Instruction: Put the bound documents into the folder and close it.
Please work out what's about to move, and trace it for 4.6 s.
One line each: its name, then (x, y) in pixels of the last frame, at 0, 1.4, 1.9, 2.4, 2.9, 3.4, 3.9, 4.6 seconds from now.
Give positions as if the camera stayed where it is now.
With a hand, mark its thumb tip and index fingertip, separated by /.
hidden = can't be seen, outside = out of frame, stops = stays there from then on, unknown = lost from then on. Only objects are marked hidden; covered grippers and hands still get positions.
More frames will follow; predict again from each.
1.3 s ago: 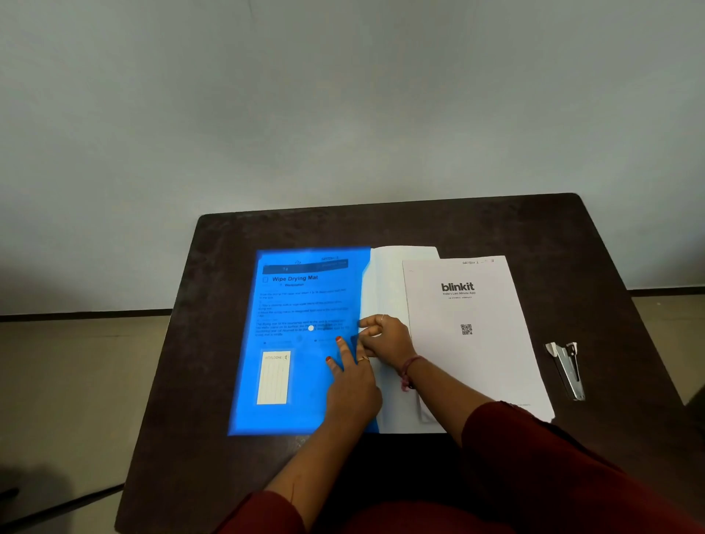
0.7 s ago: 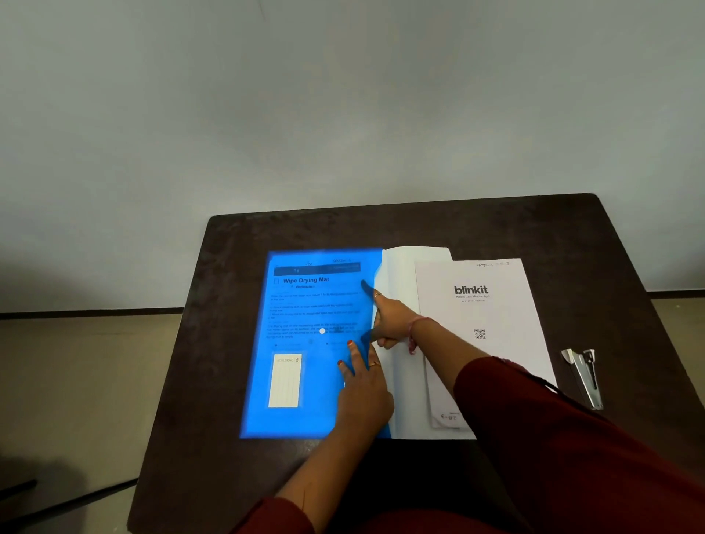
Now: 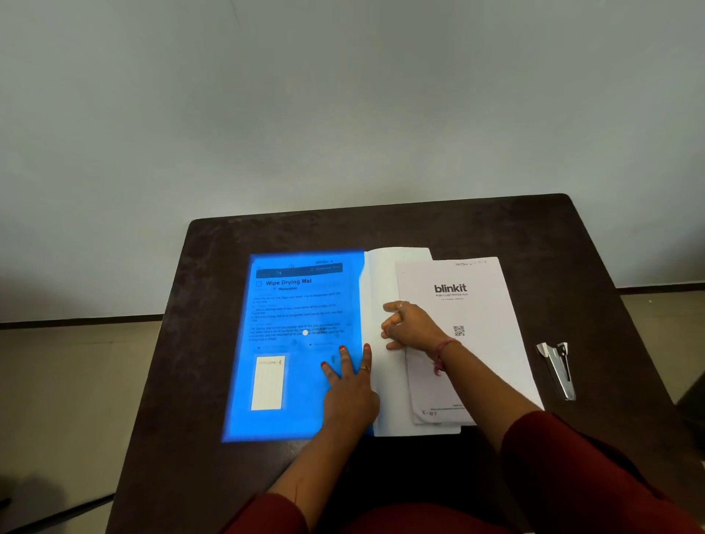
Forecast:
printed blinkit document: (464, 336) (465, 339) (470, 335) (453, 329) (453, 353) (450, 358) (453, 361) (403, 348)
left hand: (367, 383)/(364, 342) (422, 344)/(416, 339) (419, 337)/(421, 325) (399, 333)/(388, 320) (374, 368)/(303, 352) (357, 366)/(314, 357) (354, 363)/(317, 356) (356, 376)/(352, 330)
right hand: (387, 330)/(385, 309) (521, 341)/(518, 324) (515, 341)/(531, 319) (495, 345)/(497, 324) (496, 363)/(496, 339) (496, 360)/(491, 335) (503, 363)/(491, 338) (442, 342)/(437, 317)

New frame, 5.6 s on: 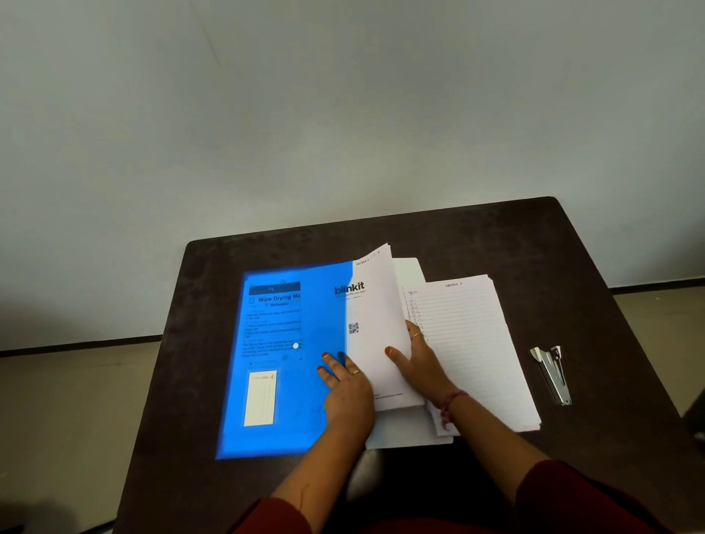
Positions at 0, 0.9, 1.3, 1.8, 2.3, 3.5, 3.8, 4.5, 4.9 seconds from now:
printed blinkit document: (355, 334) (312, 345) (292, 347) stops
lined sheets with margin writing: (470, 351) (470, 351) (470, 351) (470, 351) (470, 351) (528, 368) (539, 367) (521, 387) (498, 388)
left hand: (351, 385)/(338, 351) (353, 385)/(337, 348) (353, 389)/(339, 347) (354, 390)/(341, 346) (362, 394)/(353, 354) (430, 372)/(420, 364) (432, 362)/(420, 361) (428, 375)/(407, 363) (407, 363)/(408, 351)
right hand: (388, 348)/(401, 320) (360, 353)/(365, 332) (344, 360)/(346, 339) (341, 353)/(339, 332) (366, 390)/(358, 379) (505, 349)/(511, 337) (501, 356)/(492, 351) (496, 363)/(494, 357) (481, 346)/(492, 319)

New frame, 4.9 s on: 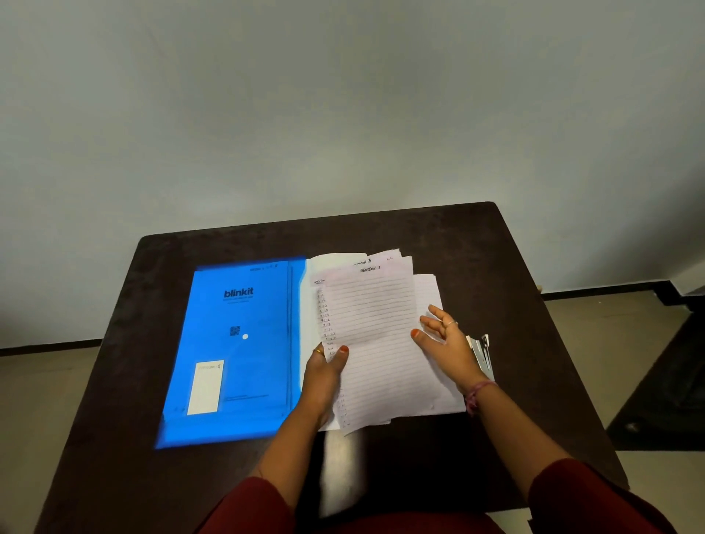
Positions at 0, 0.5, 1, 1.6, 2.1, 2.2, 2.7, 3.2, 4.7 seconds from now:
lined sheets with margin writing: (374, 340) (354, 354) (356, 360) (360, 356) (351, 368) (343, 366) (322, 335) (303, 327) (309, 316)
left hand: (345, 349)/(347, 338) (320, 341)/(313, 339) (305, 378)/(259, 354) (290, 380)/(296, 350) (306, 380)/(287, 345) (308, 382)/(286, 345) (310, 402)/(285, 354) (299, 398)/(294, 367) (305, 418)/(290, 366)
right hand: (413, 332)/(426, 308) (383, 347)/(386, 327) (378, 360)/(386, 344) (393, 363)/(394, 334) (385, 360)/(381, 330) (378, 355)/(374, 324) (348, 330)/(353, 300) (330, 321)/(341, 299) (337, 322)/(354, 300)

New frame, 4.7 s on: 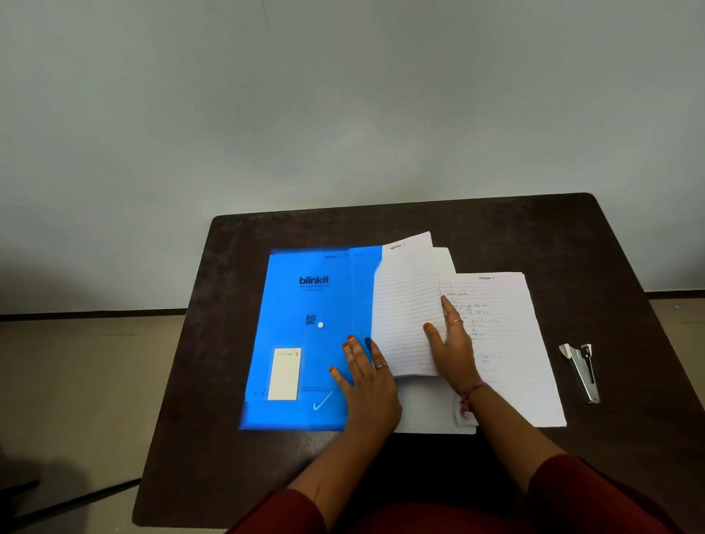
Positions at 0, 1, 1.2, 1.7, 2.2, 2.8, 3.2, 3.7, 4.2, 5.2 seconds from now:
lined sheets with margin writing: (394, 312) (335, 327) (330, 328) (320, 330) (308, 334) stops
lined sheets with handwritten notes: (500, 346) (500, 346) (500, 346) (500, 346) (500, 346) (500, 346) (500, 346) (500, 346) (540, 357) (534, 362)
left hand: (388, 416)/(371, 361) (387, 393)/(369, 339) (387, 395)/(370, 340) (385, 395)/(369, 339) (384, 394)/(364, 339) (384, 395)/(363, 339) (391, 393)/(376, 343) (446, 388)/(423, 347) (474, 377)/(453, 371) (448, 373)/(448, 361)
right hand: (426, 321)/(442, 297) (377, 351)/(377, 320) (370, 342)/(366, 325) (366, 337)/(363, 337) (355, 341)/(356, 342) (362, 344)/(368, 335) (393, 364)/(384, 339) (523, 356)/(522, 342) (523, 356)/(541, 337) (515, 359)/(512, 349)

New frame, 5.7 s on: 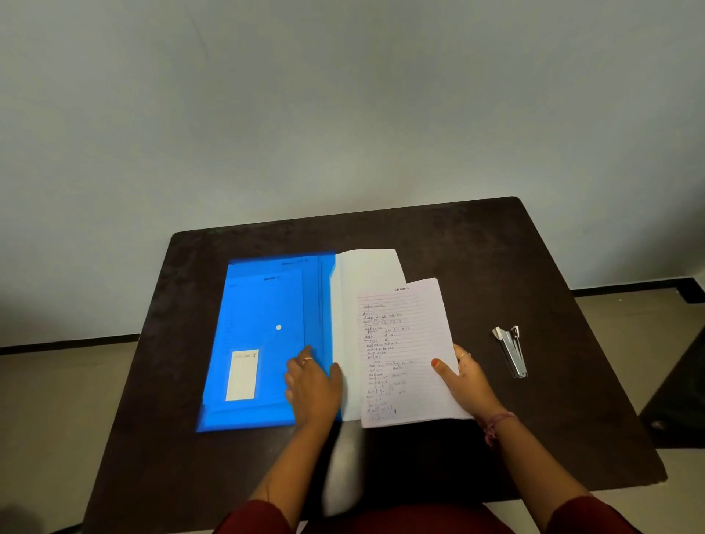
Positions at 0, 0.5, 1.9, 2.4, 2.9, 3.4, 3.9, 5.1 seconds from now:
lined sheets with handwritten notes: (410, 352) (407, 353) (368, 354) (338, 325) (303, 324) (302, 324) (286, 334) (284, 340)
left hand: (333, 364)/(306, 349) (340, 381)/(284, 355) (335, 381)/(316, 350) (333, 383)/(319, 345) (330, 380)/(318, 343) (217, 345)/(208, 339) (207, 350)/(221, 346) (208, 362)/(213, 351)
right hand: (434, 359)/(435, 348) (429, 362)/(429, 345) (377, 336)/(370, 316) (350, 311)/(354, 290) (317, 324)/(332, 299) (313, 325)/(333, 305) (312, 342)/(319, 319) (339, 336)/(331, 325)

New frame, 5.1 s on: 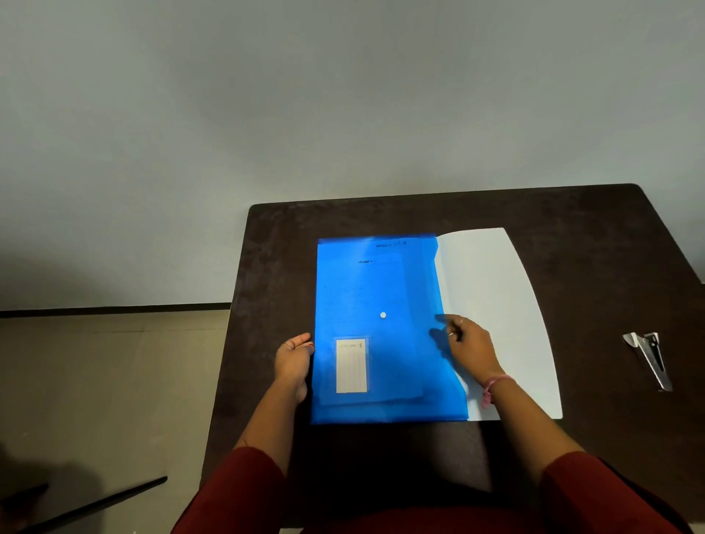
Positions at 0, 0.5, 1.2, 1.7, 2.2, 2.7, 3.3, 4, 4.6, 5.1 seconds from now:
blue plastic folder with white flap: (408, 328) (408, 328) (408, 330) (407, 329) (420, 326) (431, 330) (431, 331) (436, 332) (505, 331) (508, 329)
left hand: (312, 350)/(312, 338) (315, 349)/(320, 337) (320, 348)/(320, 339) (334, 347)/(324, 338) (329, 347)/(326, 344) (345, 351)/(334, 337) (346, 352)/(333, 335) (346, 354)/(330, 339) (416, 344)/(401, 328) (514, 362)/(480, 311)
right hand: (451, 331)/(439, 318) (452, 339)/(438, 345) (524, 366)/(547, 362) (506, 331)/(513, 362) (522, 314)/(515, 331) (523, 352)/(556, 320) (529, 321)/(551, 309) (547, 301)/(534, 303) (614, 306)/(604, 298) (582, 313)/(566, 305)

